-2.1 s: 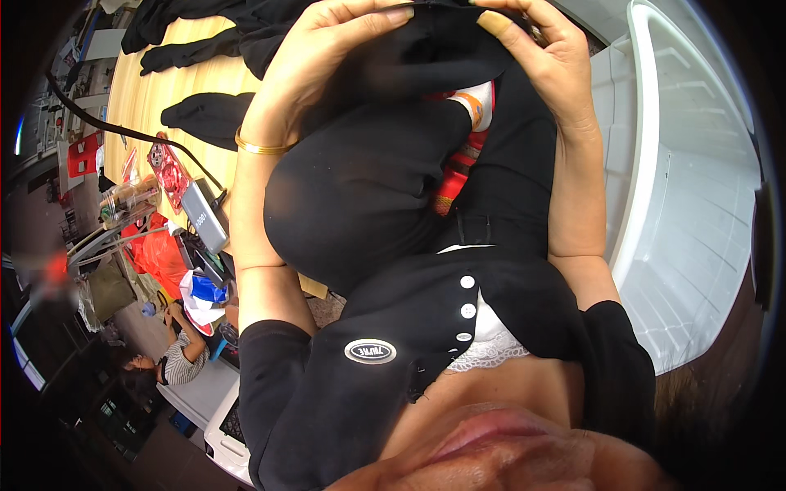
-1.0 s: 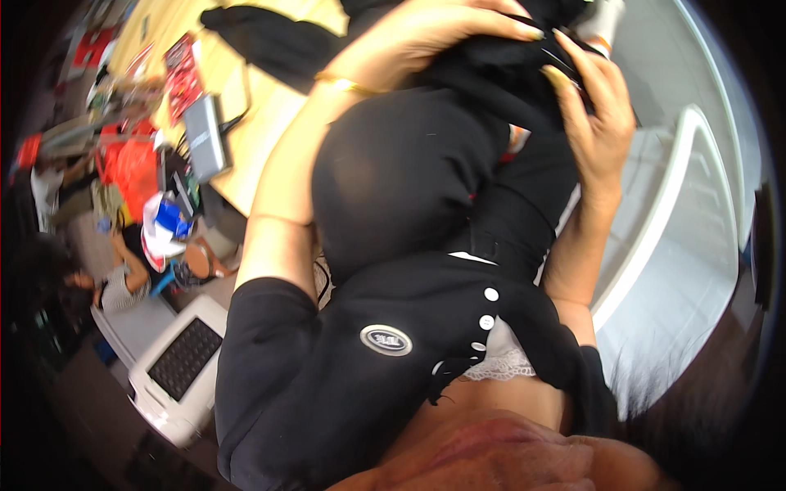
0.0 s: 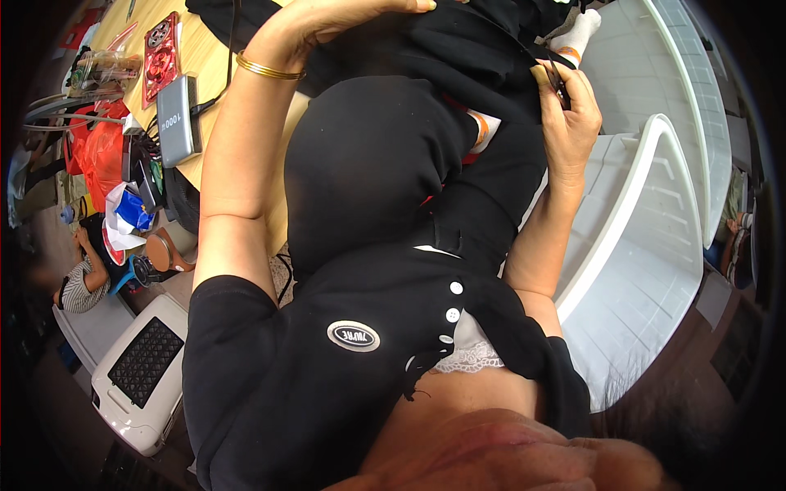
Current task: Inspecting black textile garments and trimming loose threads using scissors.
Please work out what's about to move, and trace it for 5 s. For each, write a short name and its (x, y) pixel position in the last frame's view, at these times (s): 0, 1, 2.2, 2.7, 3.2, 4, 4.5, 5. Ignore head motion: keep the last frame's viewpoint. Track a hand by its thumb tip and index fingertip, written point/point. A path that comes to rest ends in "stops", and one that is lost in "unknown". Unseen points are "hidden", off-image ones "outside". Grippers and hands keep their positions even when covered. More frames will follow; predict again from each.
small thread snips: (559, 86) (635, 108) (614, 105) (222, 21) hidden hidden hidden hidden
black garment with white tag: (473, 49) outside outside stops
left hand: (436, 6)/outside outside (586, 127)/(573, 113) (136, 66)/(166, 35) unknown
right hand: (536, 72)/(543, 62) (631, 87)/(620, 66) (620, 101)/(620, 66) (603, 115)/(554, 38) (533, 80)/(521, 47) (515, 88)/(508, 66) stops

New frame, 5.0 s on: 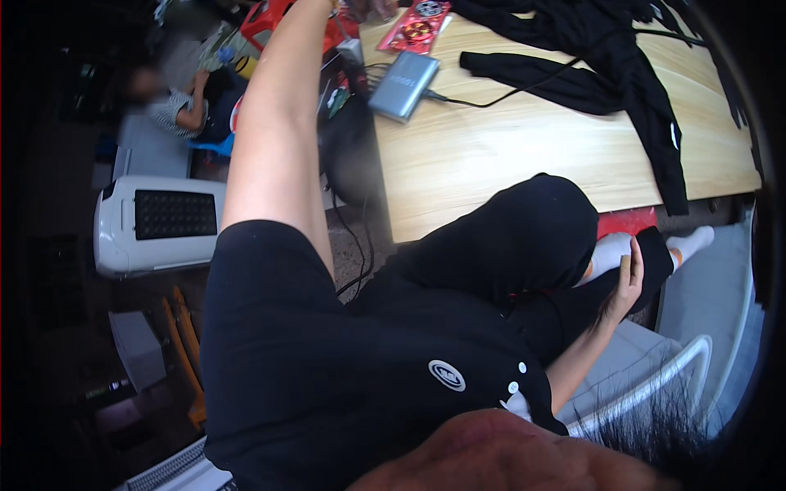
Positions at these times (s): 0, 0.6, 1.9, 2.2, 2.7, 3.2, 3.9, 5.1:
black long-sleeved garment: (510, 17) (522, 12) (589, 73) (577, 99) (574, 119) (570, 105) (565, 123) (560, 114)
left hand: outside outside (542, 1)/outside (564, 82)/(566, 78) (561, 99)/(570, 90) (533, 96)/(536, 81) (598, 119)/(609, 121) (597, 93)/(591, 100)
right hand: (628, 258)/(636, 243) (617, 260)/(628, 243) (641, 244)/(652, 224) (616, 149)/(613, 132) (584, 139)/(585, 122) (587, 151)/(598, 133) (618, 158)/(627, 135) (608, 158)/(624, 130)

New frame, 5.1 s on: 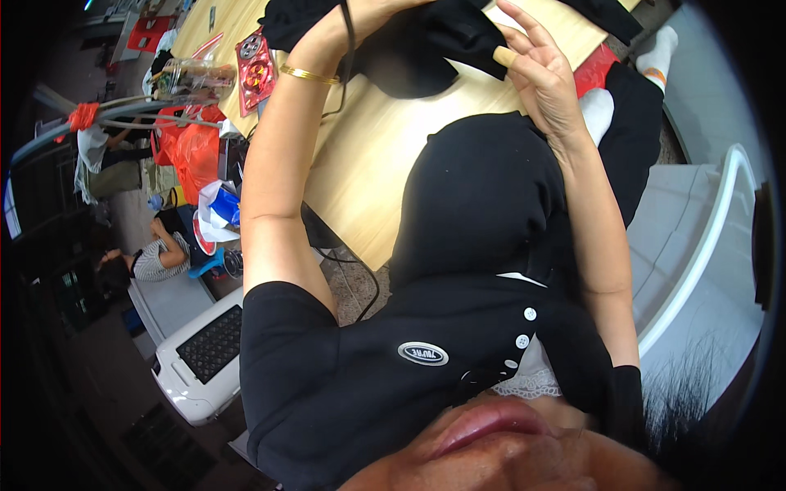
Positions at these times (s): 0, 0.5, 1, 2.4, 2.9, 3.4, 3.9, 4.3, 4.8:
small thread snips: hidden hidden hidden hidden (537, 28) (568, 7) (549, 14) (570, 34) (541, 24)
black long-sleeved garment: (424, 43) (427, 49) (425, 37) (494, 70) (443, 50) (489, 40) (484, 50) (486, 51) (483, 56)
left hand: outside/(441, 3) outside outside (475, 13)/outside outside outside outside outside outside
right hand: (504, 48)/(499, 2) (497, 55)/(494, 14) (512, 59)/(507, 10) (555, 55)/(513, 23) (540, 38)/(514, 29) (567, 16)/outside (548, 28)/(555, 4) (551, 37)/(546, 27) (539, 32)/(549, 5)

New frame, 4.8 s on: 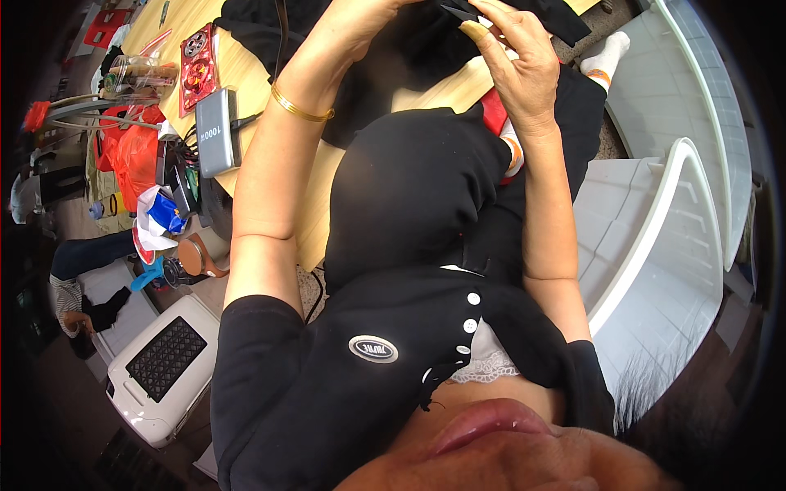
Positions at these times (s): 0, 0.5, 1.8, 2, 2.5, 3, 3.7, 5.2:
small thread snips: (472, 17) (462, 6) (692, 94) (716, 89) (693, 137) (696, 155) (675, 107) (643, 80)
left hand: outside outside (591, 56)/(587, 39) (598, 75)/(595, 56) (569, 116)/(574, 79) (559, 97)/(555, 61) outside outside
right hand: (468, 26)/outside (475, 20)/(479, 3) (694, 93)/(691, 83) unknown

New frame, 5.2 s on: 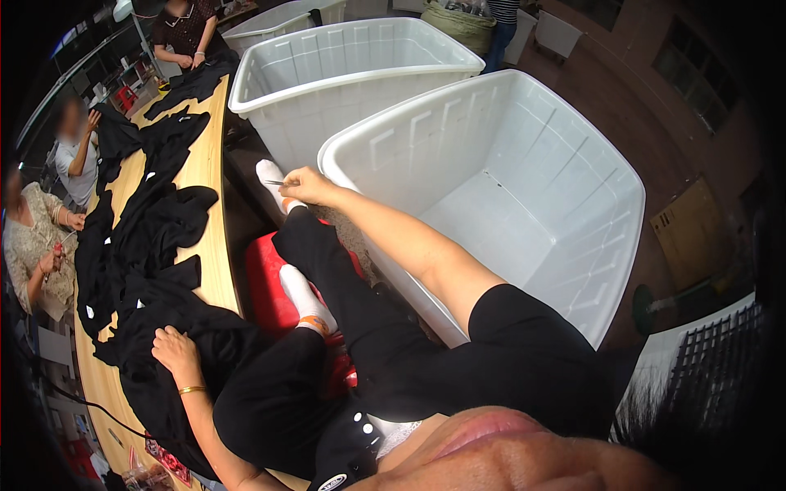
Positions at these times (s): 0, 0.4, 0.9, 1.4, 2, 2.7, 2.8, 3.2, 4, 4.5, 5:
small thread snips: (280, 183) (291, 162) (421, 194) (449, 245) (440, 257) (424, 270) (417, 270) (419, 271) (421, 272) (431, 273) (428, 272)
left hand: (181, 334)/(170, 336) (166, 282)/(157, 278) (324, 281)/(321, 272) (315, 307)/(316, 291) (307, 316)/(308, 306) (295, 292)/(304, 274) (288, 291)/(295, 274) (292, 289)/(291, 266) (298, 281)/(302, 259) (298, 274)/(303, 256) unknown
right hand: (278, 193)/(282, 191) (279, 171)/(279, 175) (403, 196)/(395, 217) (435, 247)/(437, 266) (419, 265)/(437, 273) (413, 283)/(433, 277) (405, 284)/(425, 277) (410, 284)/(430, 278) stops

